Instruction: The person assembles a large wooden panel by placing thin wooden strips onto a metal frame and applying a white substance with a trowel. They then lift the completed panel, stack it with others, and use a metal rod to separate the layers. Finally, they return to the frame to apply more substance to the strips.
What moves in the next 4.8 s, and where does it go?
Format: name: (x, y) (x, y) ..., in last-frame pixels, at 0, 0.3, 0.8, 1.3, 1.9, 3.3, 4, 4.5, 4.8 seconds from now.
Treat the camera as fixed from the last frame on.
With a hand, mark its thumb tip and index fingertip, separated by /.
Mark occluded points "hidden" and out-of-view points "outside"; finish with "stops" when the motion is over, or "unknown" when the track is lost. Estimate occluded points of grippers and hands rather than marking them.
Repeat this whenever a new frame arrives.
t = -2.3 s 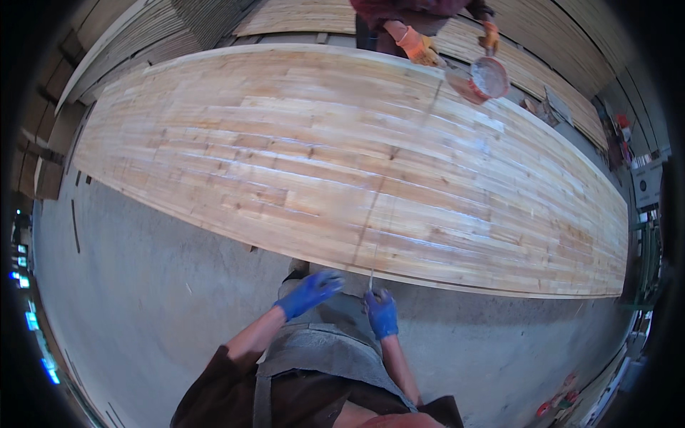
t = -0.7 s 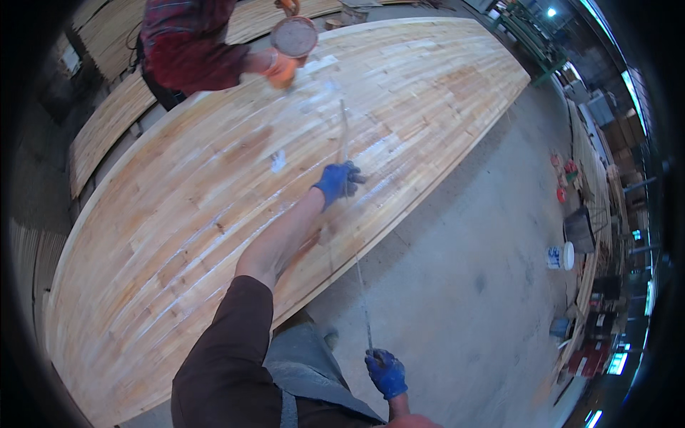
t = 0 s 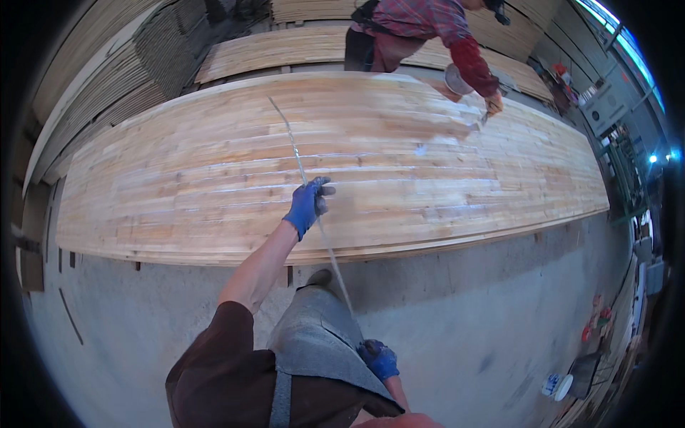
metal tape measure: (366, 345) (333, 302) (314, 242) (312, 242) (323, 273) (316, 268) stops
left hand: (321, 178)/(331, 181) (305, 164)/(313, 168) (273, 205)/(280, 209) (256, 254)/(263, 256) (268, 302)/(273, 305) (310, 264)/(311, 264) (312, 267)/(315, 265) stops
right hand: (363, 347)/(365, 344) (328, 305)/(333, 305) (304, 239)/(309, 245) (305, 242)/(310, 247) (319, 271)/(321, 275) (314, 273)/(316, 273) (313, 271)/(313, 270) stops

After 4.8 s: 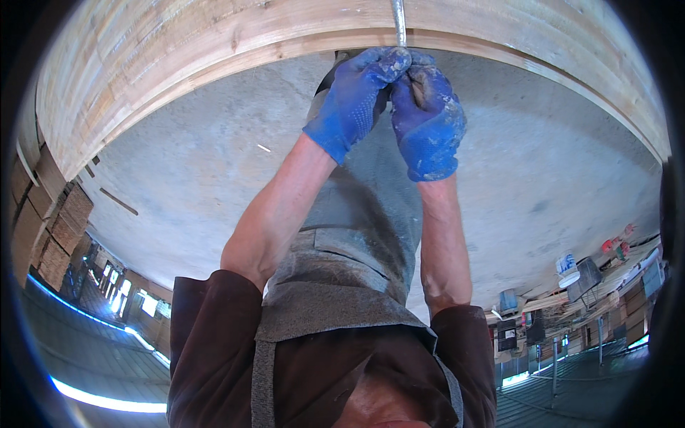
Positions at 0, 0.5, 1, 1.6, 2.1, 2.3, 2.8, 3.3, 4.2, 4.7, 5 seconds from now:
metal tape measure: (409, 59) (408, 60) (378, 50) (525, 241) (629, 240) (629, 266) (653, 255) (661, 250) hidden hidden hidden
left hand: (400, 60)/(415, 55) (396, 59)/(411, 56) (374, 52)/(417, 60) (593, 25)/(593, 42) (664, 218)/(659, 219) unknown
right hand: (403, 79)/(404, 66) (400, 77)/(401, 65) (379, 95)/(382, 84) (518, 252)/(517, 236) (623, 238)/(621, 224) (624, 255)/(621, 245) (649, 247)/(648, 240) (658, 244)/(657, 241) unknown

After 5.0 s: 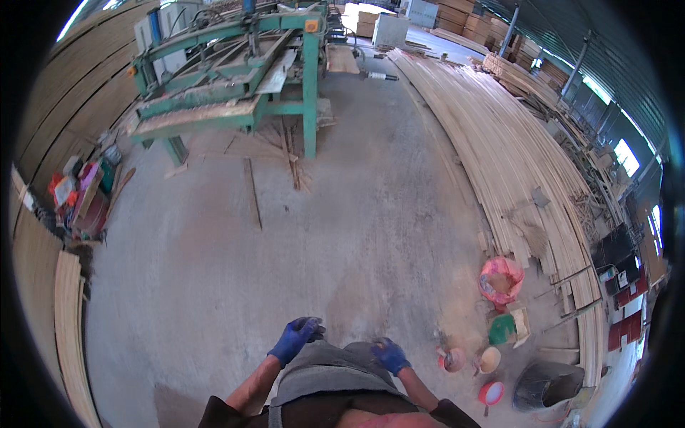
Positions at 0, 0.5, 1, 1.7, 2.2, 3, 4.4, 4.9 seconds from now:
left hand: (316, 322)/(321, 320) (291, 227)/(295, 233) (303, 159)/(308, 164) (363, 126)/(365, 132) (390, 97)/(392, 101) (389, 75)/(390, 77) (357, 32)/(358, 34) (355, 33)/(356, 34)
right hand: (372, 349)/(373, 345) (386, 197)/(387, 197) (349, 75)/(349, 78) (405, 84)/(404, 87) (450, 114)/(452, 117) (415, 64)/(415, 66) (385, 46)/(385, 47) (377, 37)/(377, 38)

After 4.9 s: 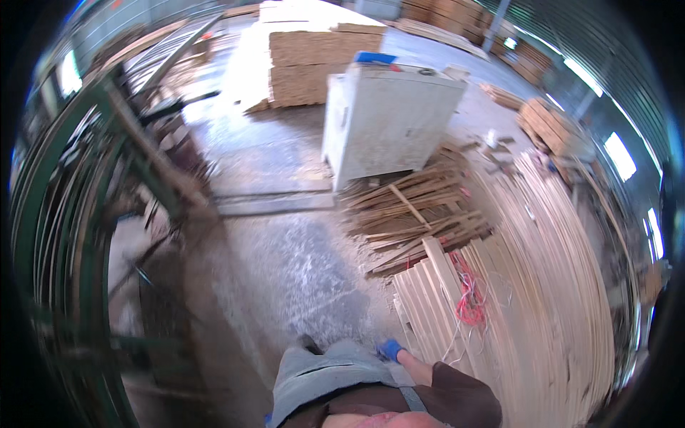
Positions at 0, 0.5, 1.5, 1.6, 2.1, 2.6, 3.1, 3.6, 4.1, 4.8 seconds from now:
long thin wooden strip: hidden hidden hidden hidden (243, 52) (243, 52) (245, 58) (230, 32) (202, 38) (177, 61)
left hand: (269, 393)/(276, 398) (219, 209)/(225, 214) (207, 79)/(207, 81) (204, 85)/(205, 87) (200, 62)/(201, 64) (210, 73)/(210, 76) (218, 76)/(219, 77) (227, 59)/(228, 63) (192, 57)/(193, 61) (175, 58)/(173, 59)
right hand: (382, 350)/(380, 349) (336, 212)/(335, 216) (271, 97)/(272, 99) (261, 81)/(261, 84) (241, 102)/(242, 105) (243, 88)/(244, 90) (255, 94)/(263, 94) (230, 62)/(238, 64) (204, 55)/(203, 58) (180, 55)/(179, 58)

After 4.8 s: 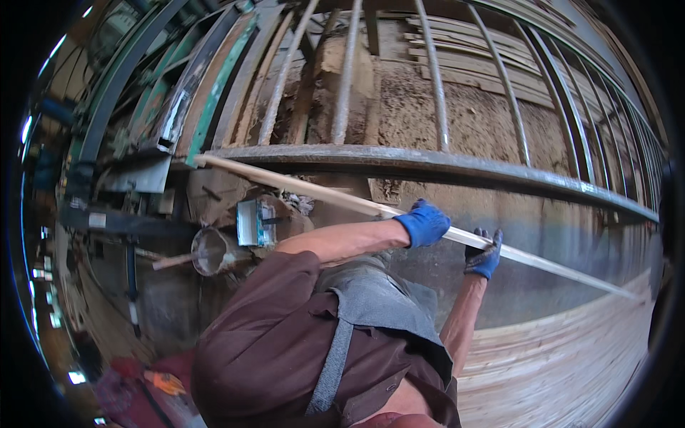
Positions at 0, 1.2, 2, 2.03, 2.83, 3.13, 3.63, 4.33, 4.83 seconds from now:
long thin wooden strip: (455, 234) (582, 289) (597, 213) (596, 203) (461, 140) (458, 132) (481, 141) (546, 140) (580, 143)
left hand: (434, 236)/(436, 226) (387, 273)/(384, 260) (351, 204)/(355, 198) (344, 203)/(351, 196) (401, 133)/(403, 116) (404, 129)/(401, 124) (447, 135)/(444, 122) (513, 136)/(514, 114) (528, 138)/(530, 118)
right hand: (500, 233)/(491, 230) (553, 289)/(544, 293) (587, 204)/(577, 206) (585, 198)/(575, 199) (562, 146)/(556, 144) (553, 135)/(557, 116) (530, 142)/(532, 133) (527, 133)/(524, 127) (596, 184)/(596, 175)

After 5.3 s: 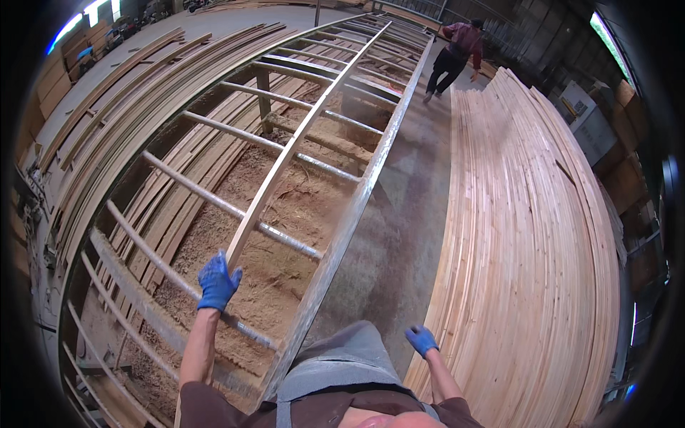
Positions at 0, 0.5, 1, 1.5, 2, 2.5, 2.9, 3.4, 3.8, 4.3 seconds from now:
long thin wooden strip: (255, 212) (273, 169) (287, 165) (308, 123) (308, 112) (322, 99) (330, 111) (304, 142) (293, 151) (295, 156)
small putty trowel: hidden hidden (398, 86) (398, 86) (398, 86) (400, 83) (393, 101) (407, 84) (384, 65) (325, 108)
left hand: (238, 271)/(220, 251) (278, 177)/(264, 181) (278, 183)/(269, 184) (313, 121)/(305, 123) (303, 131)/(293, 131) (317, 120)/(304, 114) (397, 112)/(389, 116) (335, 114)/(319, 109) (321, 112)/(310, 119) (320, 109)/(309, 119)
right hand: (406, 331)/(410, 331) (448, 221)/(449, 228) (333, 97)/(331, 85) (357, 95)/(349, 87) (428, 76)/(427, 77) (405, 67)/(403, 67) (389, 86)/(389, 89) (409, 75)/(414, 76) (401, 57)/(396, 56) (353, 88)/(346, 82)

